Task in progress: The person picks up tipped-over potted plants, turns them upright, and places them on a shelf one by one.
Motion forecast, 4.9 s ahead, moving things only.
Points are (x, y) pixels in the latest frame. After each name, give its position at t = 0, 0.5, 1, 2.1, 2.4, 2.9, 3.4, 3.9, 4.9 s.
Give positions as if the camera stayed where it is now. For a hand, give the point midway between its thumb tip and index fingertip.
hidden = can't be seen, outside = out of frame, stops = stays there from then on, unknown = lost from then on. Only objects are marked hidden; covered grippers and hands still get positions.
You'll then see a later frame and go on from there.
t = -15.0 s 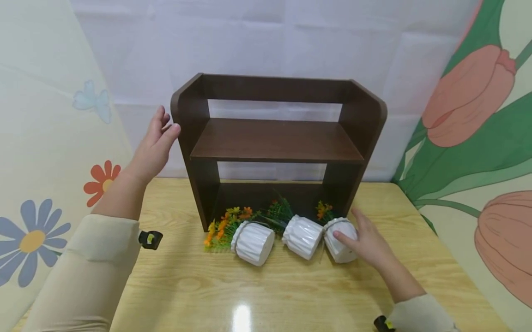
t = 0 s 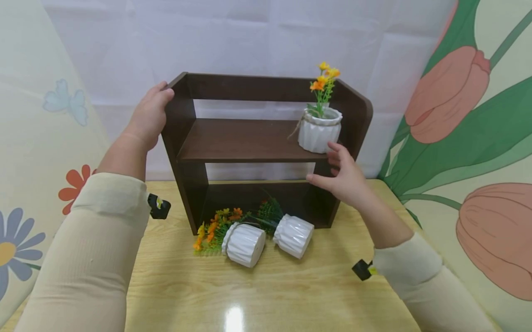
right hand: (310, 158) (305, 174) (295, 190) (283, 214) (280, 218) (277, 224) (276, 229) (276, 231) (281, 232)

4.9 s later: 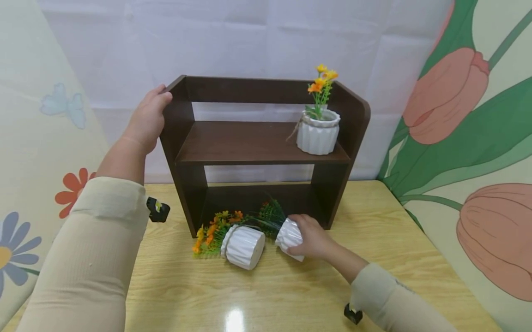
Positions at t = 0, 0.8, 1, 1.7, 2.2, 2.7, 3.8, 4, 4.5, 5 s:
white ribbed pot with long grass and small red flowers: (290, 235) (298, 236) (299, 237) (305, 237) (309, 237) (316, 240) (319, 243) (317, 242) (312, 241) (307, 240)
right hand: (280, 234) (290, 233) (292, 234) (299, 235) (304, 236) (313, 240) (315, 243) (314, 243) (309, 244) (303, 244)

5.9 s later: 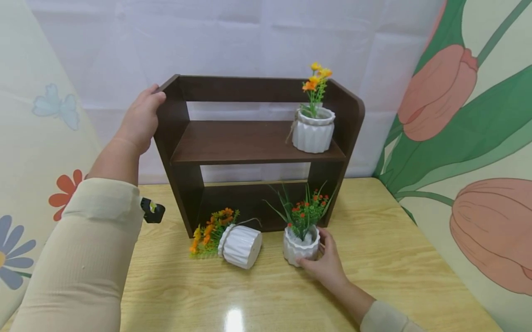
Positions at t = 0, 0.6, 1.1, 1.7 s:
white ribbed pot with long grass and small red flowers: (301, 240) (300, 238) (299, 237) (296, 218)
right hand: (297, 244) (296, 242) (296, 241) (294, 222)

